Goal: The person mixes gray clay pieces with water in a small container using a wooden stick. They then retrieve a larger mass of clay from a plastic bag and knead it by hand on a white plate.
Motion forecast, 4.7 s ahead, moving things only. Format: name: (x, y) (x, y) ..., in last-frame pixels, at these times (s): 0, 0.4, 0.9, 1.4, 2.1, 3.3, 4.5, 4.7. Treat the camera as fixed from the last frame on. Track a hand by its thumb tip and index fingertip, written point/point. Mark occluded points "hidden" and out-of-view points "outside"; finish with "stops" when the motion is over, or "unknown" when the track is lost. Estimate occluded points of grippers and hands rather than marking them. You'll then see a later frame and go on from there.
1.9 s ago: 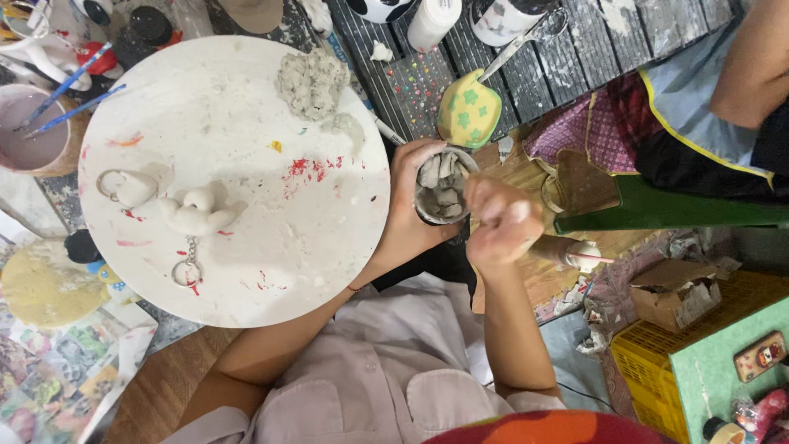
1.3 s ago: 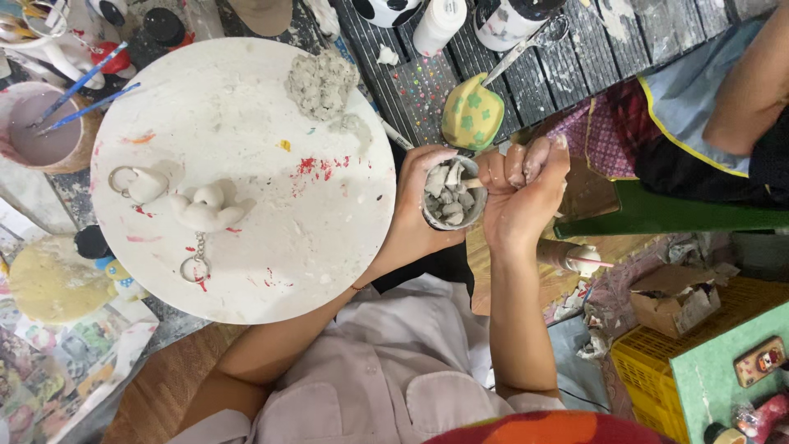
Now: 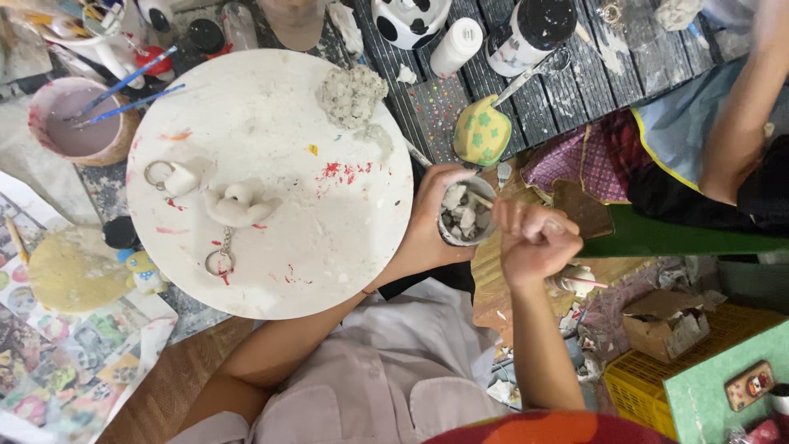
small cup of gray clay pieces: (466, 211) (464, 212) (473, 222) (264, 182) (129, 153) (31, 166) outside outside
wooden stirring stick: (482, 200) (466, 197) (386, 222) (78, 317) outside outside stops
left hand: (476, 243)/(470, 175) (474, 250)/(471, 176) (486, 259)/(475, 178) (328, 228)/(129, 98) (197, 208)/outside (102, 187)/outside (213, 155)/(198, 150) (225, 145)/(206, 136)
right hand: (562, 222)/(538, 240) (530, 223)/(529, 227) (566, 218)/(535, 232) (335, 235)/(316, 102) (218, 191)/(147, 59) (138, 153)/(82, 109) (242, 145)/(194, 116) (246, 137)/(197, 109)

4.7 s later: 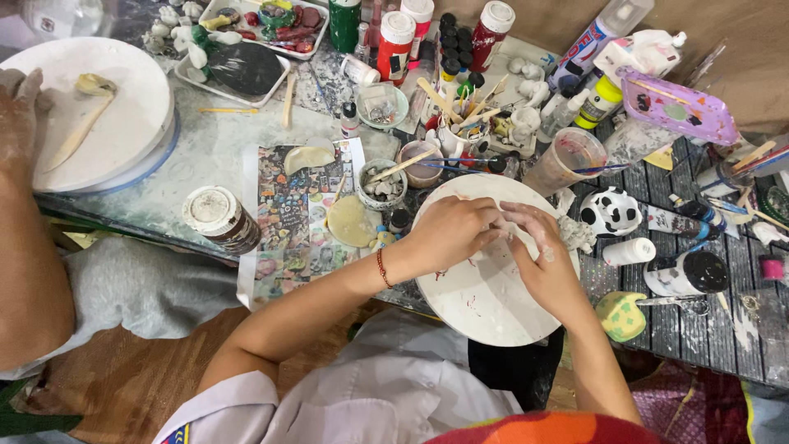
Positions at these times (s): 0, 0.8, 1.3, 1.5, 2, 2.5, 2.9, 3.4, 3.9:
clear plastic bag of clay: hidden (298, 96) (298, 96) (298, 96) (298, 96) (298, 96) (291, 99) (302, 85) (288, 44)
left hand: (501, 237)/(492, 227) (508, 238)/(503, 229) (507, 236)/(506, 225) (507, 237)/(507, 224) (509, 233)/(509, 218) (397, 180)/(395, 174) (312, 121)/(263, 119) (303, 107)/(296, 120) (292, 103)/(308, 103)
right hand: (511, 240)/(503, 214) (512, 246)/(514, 218) (511, 246)/(514, 214) (511, 246)/(514, 212) (510, 243)/(516, 209) (416, 185)/(407, 157) (326, 128)/(325, 117) (327, 125)/(324, 118) (326, 137)/(310, 107)

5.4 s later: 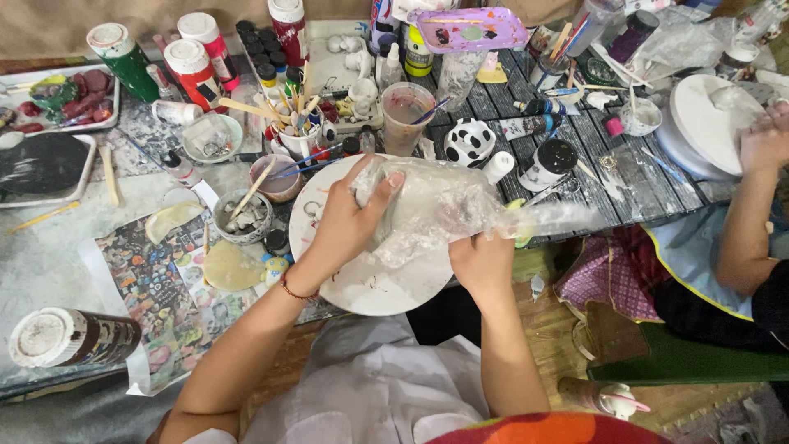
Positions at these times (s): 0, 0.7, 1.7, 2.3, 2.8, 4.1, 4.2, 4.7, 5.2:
clear plastic bag of clay: (429, 207) (410, 214) (411, 174) (430, 208) (435, 176) (408, 190) (404, 189) (382, 159) (395, 164)
left hand: (398, 179)/(388, 166) (378, 182)/(380, 184) (382, 172)/(362, 141) (426, 150)/(407, 172) (419, 132)/(390, 164) (419, 137)/(402, 158) (415, 141)/(413, 144) (368, 120)/(369, 101) (380, 115)/(383, 120)
right hand: (452, 217)/(451, 198) (441, 214)/(435, 202) (443, 157)/(443, 142) (445, 167)/(457, 160) (432, 138)/(457, 150) (459, 131)/(452, 171) (467, 135)/(442, 171) (409, 207)/(430, 206) (436, 199)/(445, 193)

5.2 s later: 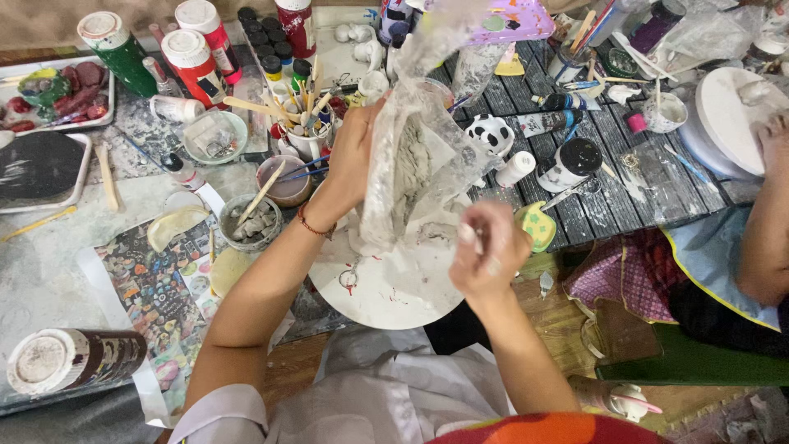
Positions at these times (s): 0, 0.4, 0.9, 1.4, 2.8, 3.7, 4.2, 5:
clear plastic bag of clay: (411, 166) (433, 165) (423, 179) (421, 174) (401, 171) (407, 171) (411, 171) (422, 165)
left hand: (394, 113)/(396, 117) (398, 115)/(401, 150) (415, 125)/(409, 148) (418, 133)/(418, 141) (399, 146)/(399, 123) (406, 143)/(406, 117) (399, 133)/(398, 128) (389, 108)/(390, 150)
right hand: (457, 206)/(465, 200) (416, 168)/(449, 155) (433, 165)/(441, 147) (433, 154)/(441, 172) (454, 197)/(455, 201) (436, 213)/(447, 210) (489, 197)/(488, 204) (406, 194)/(430, 175)

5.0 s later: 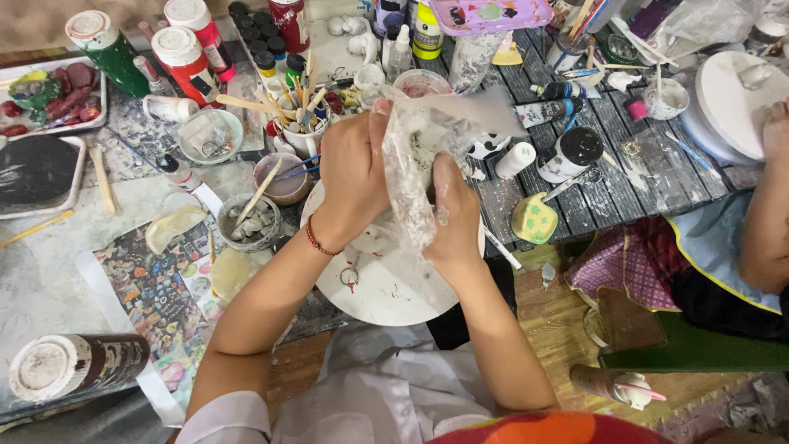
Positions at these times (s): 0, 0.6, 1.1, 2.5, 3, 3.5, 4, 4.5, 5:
clear plastic bag of clay: (419, 160) (428, 172) (421, 171) (398, 164) (413, 171) (424, 173) (427, 181) (407, 167) (387, 153)
left hand: (383, 103)/(386, 146) (395, 114)/(395, 149) (396, 108)/(398, 142) (387, 123)/(390, 99) (402, 113)/(394, 144) (400, 112)/(396, 146) (412, 118)/(412, 144) (397, 128)/(394, 113) (358, 99)/(379, 93)
right hand: (404, 189)/(428, 169) (418, 184)/(420, 175) (420, 195)/(427, 180) (484, 202)/(495, 204) (403, 169)/(431, 152) (415, 162)/(428, 142) (435, 159)/(433, 164) (483, 190)/(481, 194) (431, 216)/(451, 223)

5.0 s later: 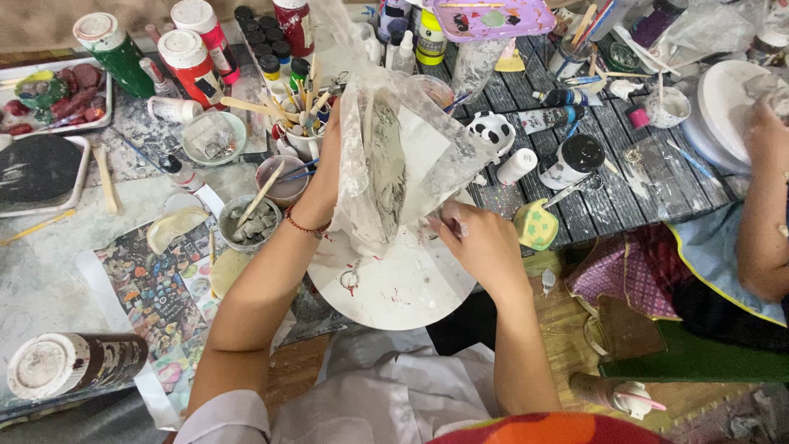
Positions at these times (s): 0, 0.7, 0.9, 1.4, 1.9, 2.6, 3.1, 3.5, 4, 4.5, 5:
left hand: (361, 106)/(382, 100) (391, 142)/(381, 110) (397, 146)/(385, 114) (383, 129)/(393, 112) (371, 118)/(401, 111) (387, 131)/(396, 110) (370, 123)/(385, 107) (358, 134)/(371, 118) (386, 142)/(389, 123) (398, 143)/(404, 119) (388, 130)/(407, 118)
right hand: (432, 220)/(451, 227) (394, 201)/(419, 176) (400, 203)/(424, 182) (403, 209)/(421, 184) (413, 207)/(422, 190) (450, 223)/(457, 210) (459, 207)/(450, 192) (415, 226)/(431, 215) (402, 234)/(428, 206) (407, 234)/(419, 221) (417, 229)/(421, 215)

